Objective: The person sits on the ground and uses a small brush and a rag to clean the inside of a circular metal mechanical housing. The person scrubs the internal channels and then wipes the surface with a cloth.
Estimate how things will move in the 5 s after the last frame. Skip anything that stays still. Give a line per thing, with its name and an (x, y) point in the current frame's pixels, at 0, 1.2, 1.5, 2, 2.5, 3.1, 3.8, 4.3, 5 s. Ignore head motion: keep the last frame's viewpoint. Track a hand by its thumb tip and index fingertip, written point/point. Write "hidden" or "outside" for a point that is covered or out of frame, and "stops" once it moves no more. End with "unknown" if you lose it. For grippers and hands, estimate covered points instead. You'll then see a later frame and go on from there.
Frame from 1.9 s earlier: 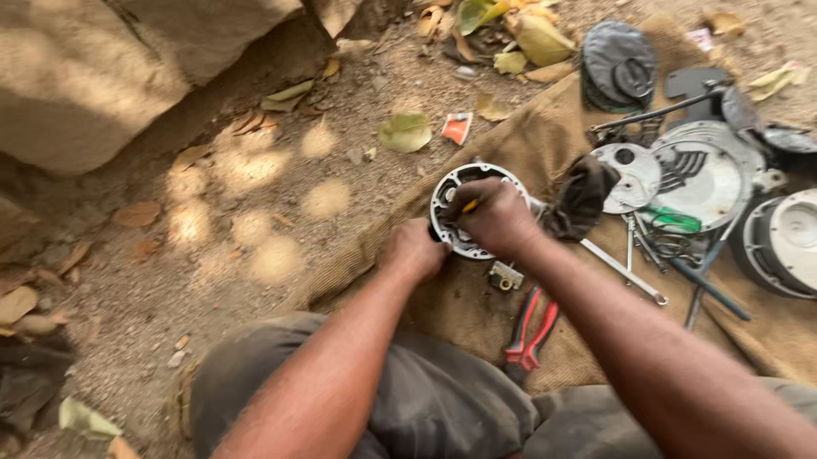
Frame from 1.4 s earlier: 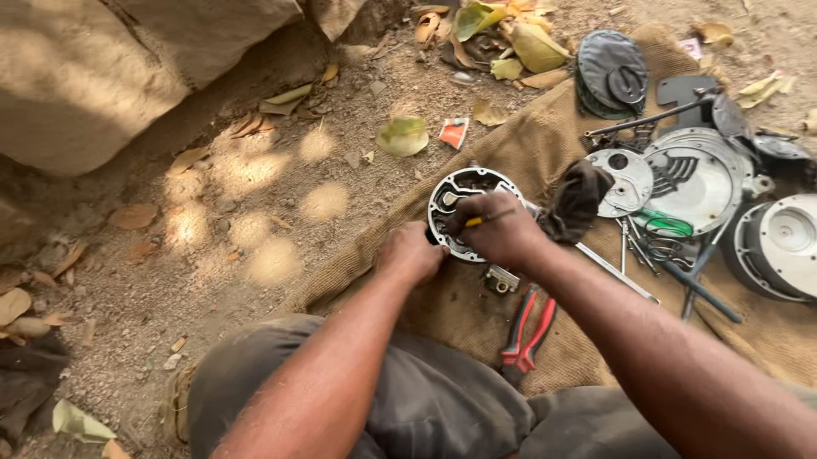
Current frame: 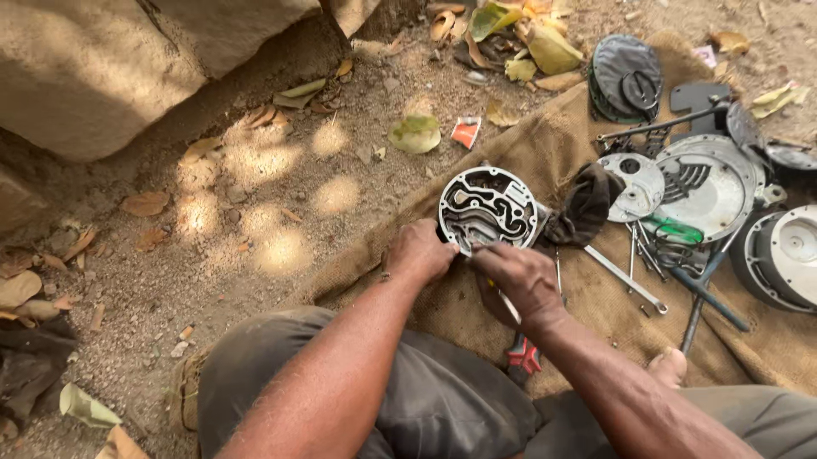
small yellow-handled brush: (498, 291) (509, 244) (507, 236) (492, 248) (483, 201) (494, 206) (483, 182) (477, 186) (441, 176)
right hand: (479, 261)/(475, 262) (479, 243)/(475, 236) (472, 238)/(470, 233) (469, 240)/(462, 235) (457, 216)/(458, 211) (464, 206)/(468, 201) (449, 205)/(461, 200) (459, 195)/(478, 179) (437, 203)/(450, 182)

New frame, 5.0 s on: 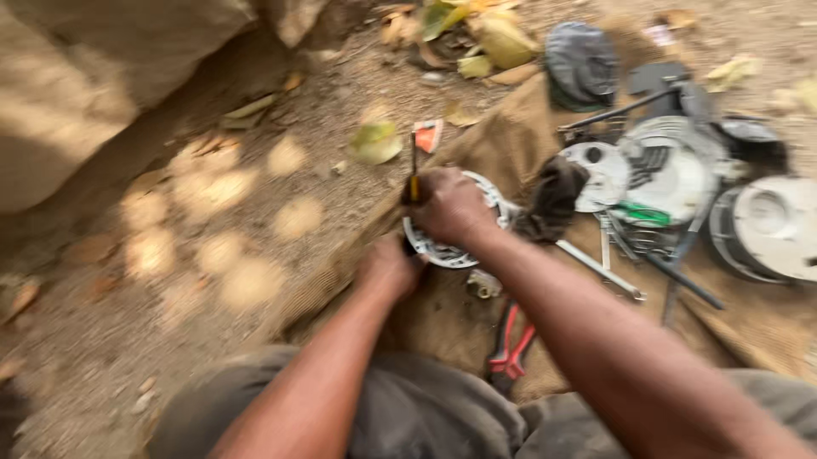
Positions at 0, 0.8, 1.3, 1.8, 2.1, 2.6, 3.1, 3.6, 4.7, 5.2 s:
small yellow-handled brush: (415, 180) (454, 172) (442, 186) (489, 192) (457, 185) (458, 204) (484, 205) (480, 213) (451, 217) (440, 214)
right hand: (412, 208)/(425, 185) (437, 205)/(438, 198) (427, 214)/(425, 210) (460, 217)/(465, 209) (433, 217)/(435, 210) (437, 230)/(437, 222) (448, 225)/(446, 221) (448, 232)/(446, 225) (432, 231)/(436, 223) (436, 234)/(434, 223)

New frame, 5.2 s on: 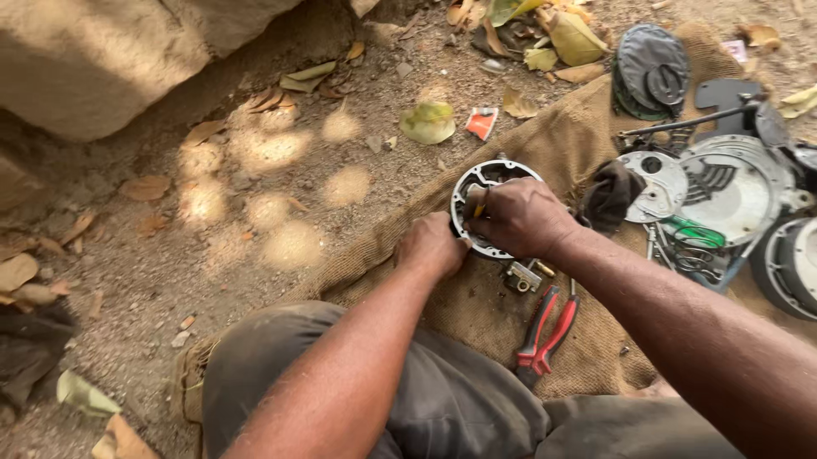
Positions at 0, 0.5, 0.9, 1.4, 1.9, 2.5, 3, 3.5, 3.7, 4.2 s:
small yellow-handled brush: (480, 208) (471, 210) (526, 211) (532, 219) (532, 239) (533, 219) (525, 205) (541, 215) (535, 211) (545, 212)
left hand: (467, 244)/(450, 238) (466, 239)/(453, 228) (471, 246)/(450, 236) (482, 258)/(453, 234) (483, 263)/(443, 221) (480, 261)/(441, 217) (485, 263)/(442, 217) (483, 260)/(444, 216) (482, 261)/(445, 213) (490, 265)/(446, 211)
right hand: (473, 228)/(472, 216) (468, 237)/(480, 229) (493, 236)/(499, 234) (493, 227)/(498, 231) (492, 235)/(503, 239) (495, 239)/(503, 241) (495, 232)/(500, 227) (505, 244)/(508, 238) (507, 237)/(514, 227) (516, 241)/(520, 239)

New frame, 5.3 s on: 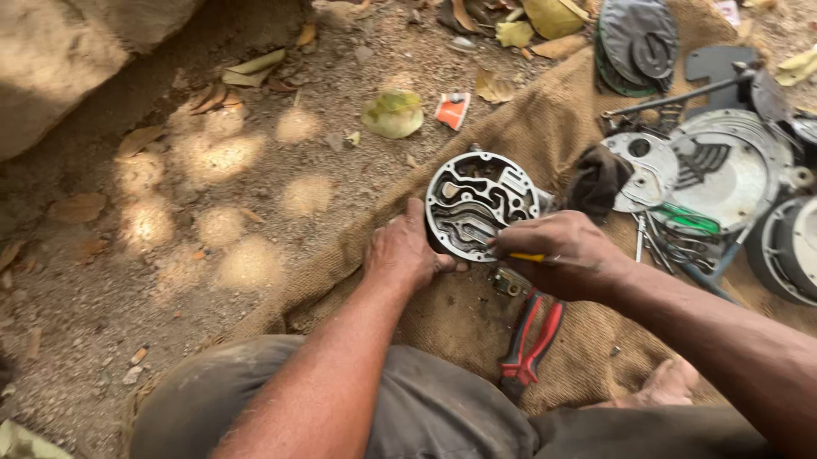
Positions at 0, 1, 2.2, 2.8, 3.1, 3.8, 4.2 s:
small yellow-handled brush: (536, 258) (528, 246) (531, 238) (518, 211) (519, 211) (506, 232) (521, 220)
right hand: (505, 261)/(499, 254) (497, 257)/(488, 247) (489, 255)/(487, 244) (492, 242)/(494, 232) (490, 241)/(491, 234) (484, 254)/(480, 245) (494, 250)/(494, 242)

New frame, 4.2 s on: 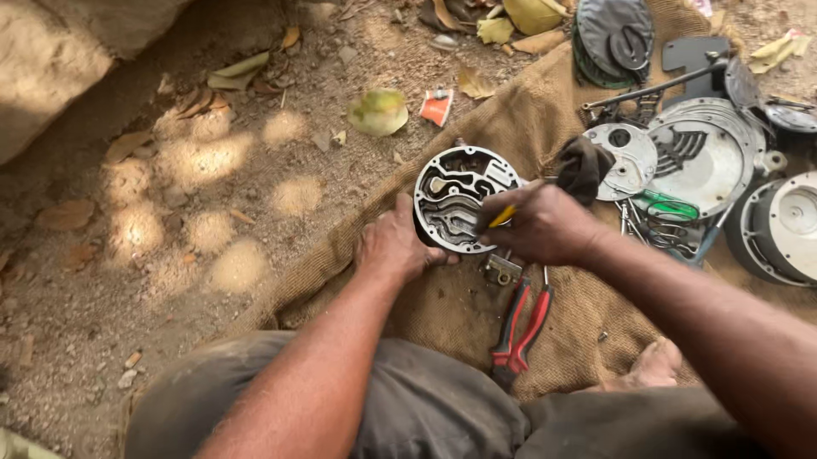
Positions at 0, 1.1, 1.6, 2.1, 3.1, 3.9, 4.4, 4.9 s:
small yellow-handled brush: (507, 213) (536, 195) (515, 205) (512, 214) (507, 208) (514, 208) (524, 212) (534, 230)
right hand: (482, 243)/(481, 236) (492, 220)/(492, 214) (476, 226)/(477, 216) (477, 232)/(478, 225) (470, 218)/(474, 214) (486, 233)/(486, 225) (496, 236)/(501, 228) (502, 246)/(503, 237)

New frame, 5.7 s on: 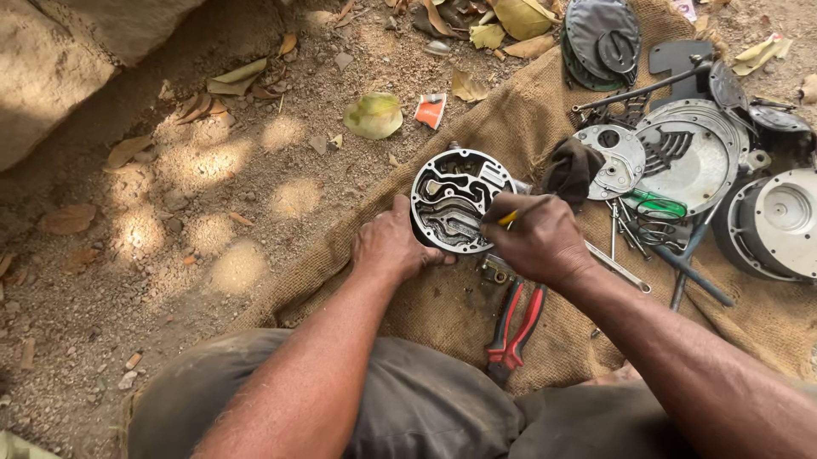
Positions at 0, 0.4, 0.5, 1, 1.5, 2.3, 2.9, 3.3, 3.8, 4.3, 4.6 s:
small yellow-handled brush: (512, 215) (528, 199) (501, 213) (566, 195) (807, 201) (782, 146) (626, 206) (634, 185) (679, 166) (621, 185) (600, 191)
dark brown rag: (571, 171) (571, 171) (571, 171) (571, 171) (571, 171) (596, 181) (505, 219) (519, 241) (322, 50) (422, 189) (427, 183)
left hand: (452, 263)/(402, 215) (455, 259)/(403, 207) (456, 259)/(403, 204) (441, 266)/(393, 217) (430, 234)/(408, 196) (609, 159)/(580, 163) (546, 235)/(542, 213) (517, 212)/(520, 206) (296, 103)/(309, 90) (491, 232)/(482, 206) (494, 250)/(496, 216)
right hand: (485, 225)/(491, 223) (488, 219)/(493, 219) (480, 215)/(487, 192) (549, 180)/(546, 189) (804, 162)/(789, 164) (743, 126)/(734, 132) (585, 200)/(574, 207) (599, 181)/(591, 183) (635, 158)/(629, 159) (579, 189)/(575, 190) (560, 196)/(555, 197)

